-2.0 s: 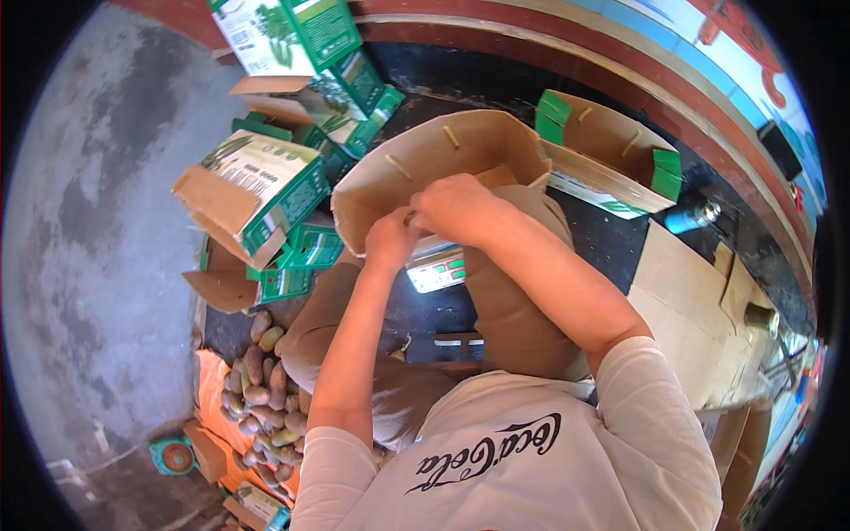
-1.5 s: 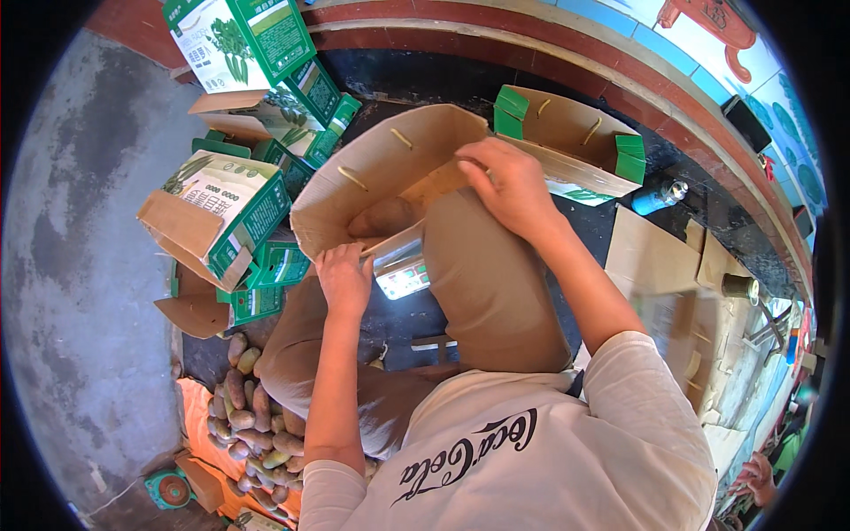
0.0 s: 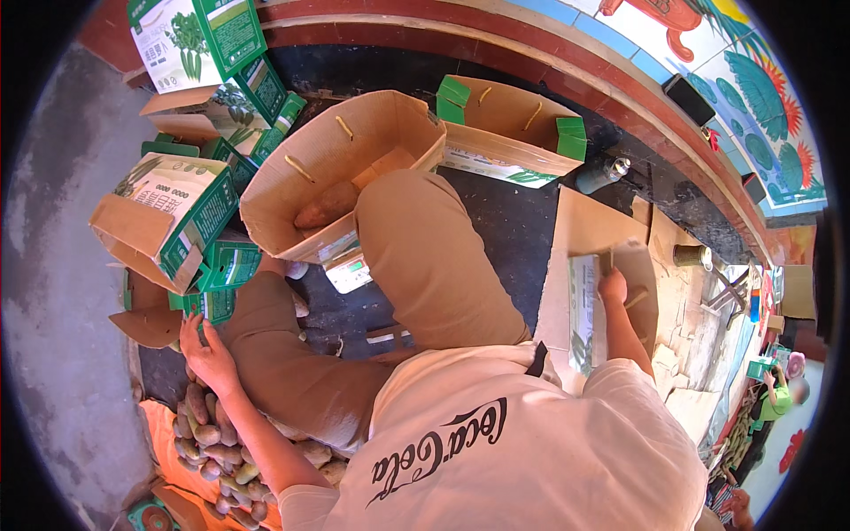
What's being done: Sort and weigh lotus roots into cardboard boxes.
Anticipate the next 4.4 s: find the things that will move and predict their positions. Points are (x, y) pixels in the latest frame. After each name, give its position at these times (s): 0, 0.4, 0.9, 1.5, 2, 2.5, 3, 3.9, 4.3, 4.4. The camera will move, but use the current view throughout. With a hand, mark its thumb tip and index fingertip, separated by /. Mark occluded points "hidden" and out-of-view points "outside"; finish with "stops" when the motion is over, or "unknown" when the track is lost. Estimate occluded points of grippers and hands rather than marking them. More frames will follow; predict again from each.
white-sided cardboard box with torn brown rim: (611, 305) (588, 234) (559, 253) stops
open cardboard box with green end flaps: (510, 130) (510, 130) (509, 132) (519, 136) (539, 130) (539, 95) (221, 27) (129, 145) (127, 191) (127, 196)
left hand: (206, 324)/(199, 316) (211, 327)/(204, 321) (219, 323)/(212, 319) stops
right hand: (610, 277)/(612, 270) (565, 244)/(565, 239) (549, 177)/(553, 164) (536, 162)/(542, 155) (562, 152)/(565, 144) (583, 138)/(588, 134) (378, 32)/(381, 23) (150, 144)/(134, 131) (169, 168)/(144, 159) (181, 165)/(158, 155)

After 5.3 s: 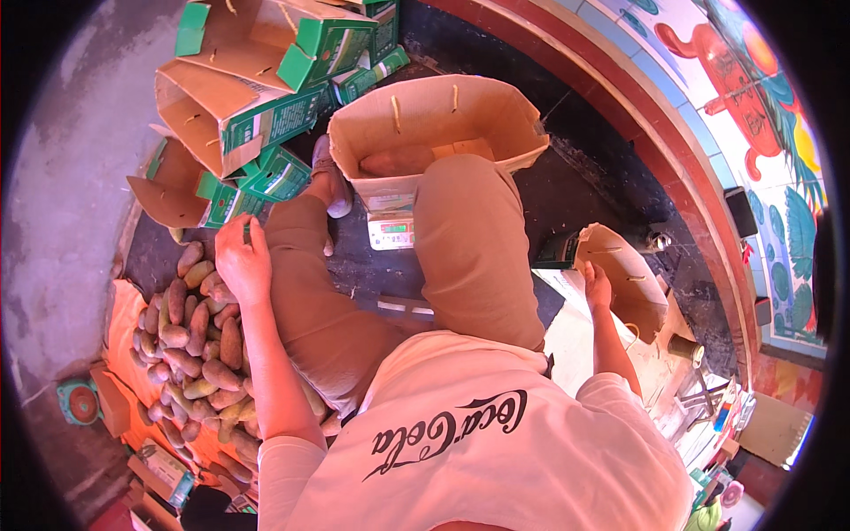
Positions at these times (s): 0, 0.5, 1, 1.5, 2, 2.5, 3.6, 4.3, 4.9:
white-sided cardboard box with torn brown rim: (608, 279) (605, 262) (602, 215) (603, 214) (608, 202) stops
plump reddish-brown root: hidden hidden hidden (329, 384) (329, 384) (329, 384) (248, 338) (369, 184) (481, 141)
left hand: (254, 226)/(248, 221) (256, 227)/(250, 223) (252, 223)/(250, 216) (280, 322)/(273, 320) (309, 372)/(292, 369) (288, 343)/(278, 333) (246, 358)/(248, 361) (333, 218)/(334, 206) (238, 333)/(235, 328)
right hand: (584, 265)/(595, 262) (591, 269)/(595, 264) (602, 199)/(603, 196) (594, 175)/(603, 162) (522, 82)/(514, 75) (431, 121)/(424, 117) (396, 149)/(395, 143) (394, 170)/(386, 144) (483, 139)/(492, 114)

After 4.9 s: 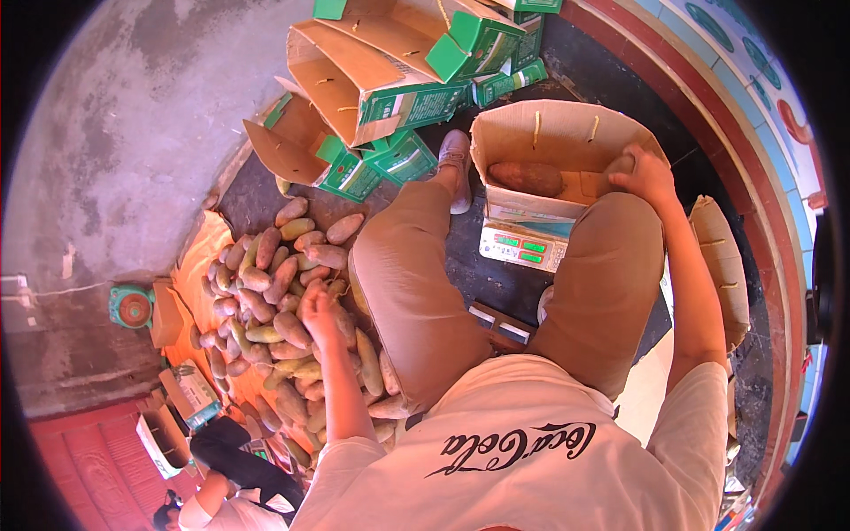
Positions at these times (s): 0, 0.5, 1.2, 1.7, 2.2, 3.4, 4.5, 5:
large yellowish-brown root: hidden hidden hidden hidden hidden hidden (285, 268) (475, 228)
left hand: (328, 293)/(325, 287) (408, 348)/(402, 344) (405, 348)/(402, 342) (401, 350)/(399, 346) (403, 353)/(400, 344) (411, 376)/(403, 348) (281, 300)/(265, 293) (451, 254)/(427, 216)
right hand: (618, 177)/(630, 154) (635, 187)/(638, 181) (637, 180)/(641, 183) (639, 180)/(642, 184) (639, 182)/(643, 184) (645, 184)/(648, 185) (579, 147)/(575, 137) (510, 220)/(507, 186)

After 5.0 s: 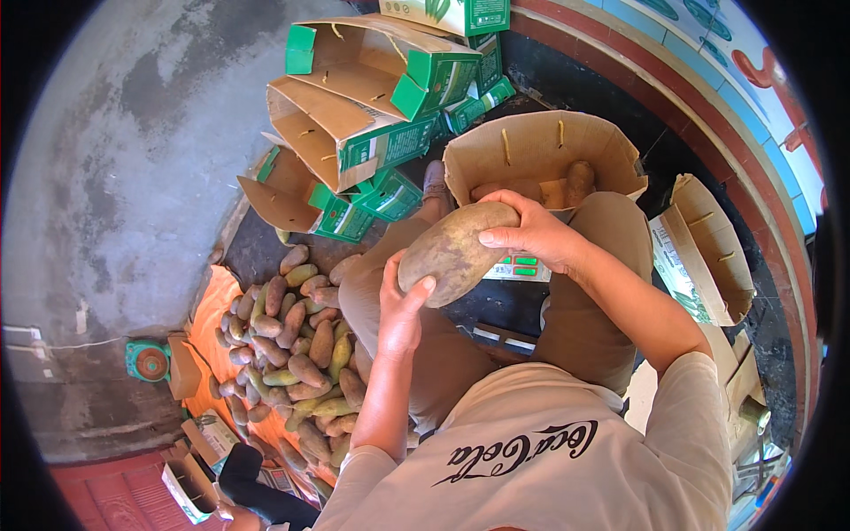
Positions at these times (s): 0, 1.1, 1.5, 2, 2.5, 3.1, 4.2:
large yellowish-brown root: (456, 252) (542, 211) hidden hidden hidden hidden hidden
thick dusty brown root: hidden hidden hidden hidden hidden (446, 396) (327, 351)
left hand: (434, 279)/(411, 248) (418, 384)/(408, 376) (443, 392)/(432, 386) (452, 389)/(438, 382) (451, 397)/(437, 386) (462, 404)/(437, 407) (321, 368)/(326, 345)
right hand: (483, 240)/(479, 209) (587, 163)/(585, 152) (585, 180)/(581, 165) (582, 176)/(582, 163) (581, 175)/(582, 162) (593, 164)/(593, 151) (569, 175)/(569, 162)

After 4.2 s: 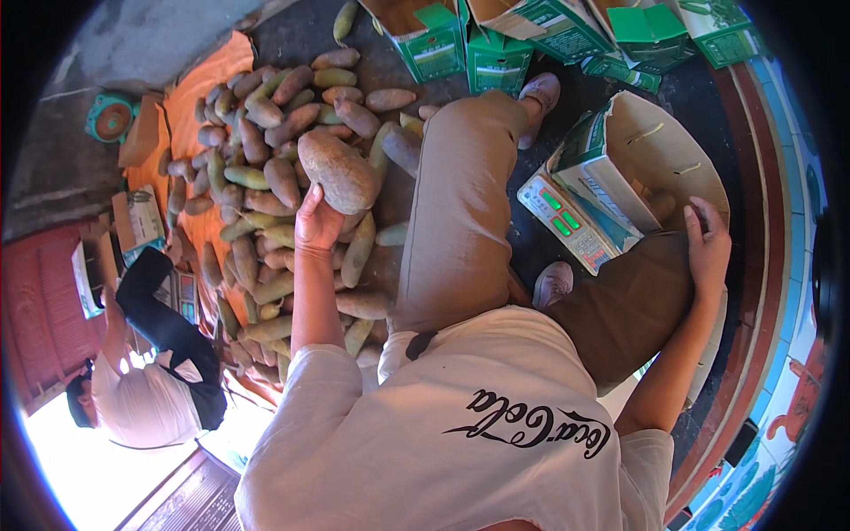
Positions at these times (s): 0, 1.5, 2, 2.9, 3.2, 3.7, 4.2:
thick dusty brown root: (337, 170) (632, 250) (695, 274) (558, 430) (574, 444) (553, 413) (580, 485)
left hand: (321, 186)/(337, 162) (632, 320)/(670, 225) (661, 346)/(697, 266) (574, 97)/(580, 72) (568, 86)/(572, 67) (559, 88)/(564, 70) (499, 53)/(502, 38)
right hand: (694, 211)/(698, 201) (626, 325)/(707, 295) (681, 330)/(730, 338) (560, 424)/(549, 434) (565, 435)/(567, 460) (559, 411)/(550, 419) (563, 507)/(554, 512)

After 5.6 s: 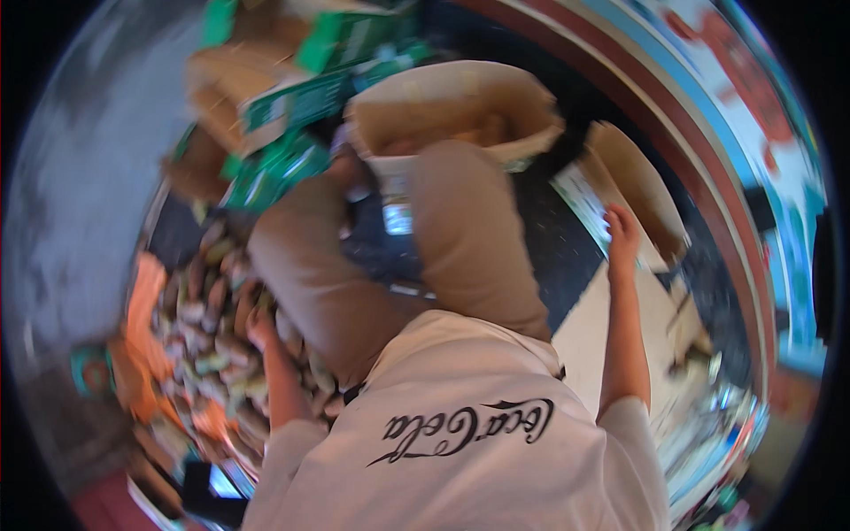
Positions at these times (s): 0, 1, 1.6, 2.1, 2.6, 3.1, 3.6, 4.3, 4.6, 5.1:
elongated brown root: hidden (288, 333) (305, 336) (310, 336) (312, 340) (318, 333) (250, 299) (387, 130) (484, 109) (476, 141)
left hand: (263, 308)/(260, 307) (298, 339)/(273, 326) (313, 331)/(306, 318) (323, 332)/(316, 320) (329, 325)/(326, 318) (329, 330)/(320, 313) (256, 306)/(235, 317) (281, 226)/(246, 194) (222, 289)/(217, 287) (262, 283)/(261, 297)
right hand: (613, 214)/(611, 207) (518, 159)/(513, 136) (518, 162)/(514, 137) (523, 164)/(519, 142) (527, 162)/(524, 143) (531, 161)/(527, 141) (521, 129)/(520, 110) (431, 159)/(404, 92) (502, 121)/(504, 86) (498, 135)/(503, 117)

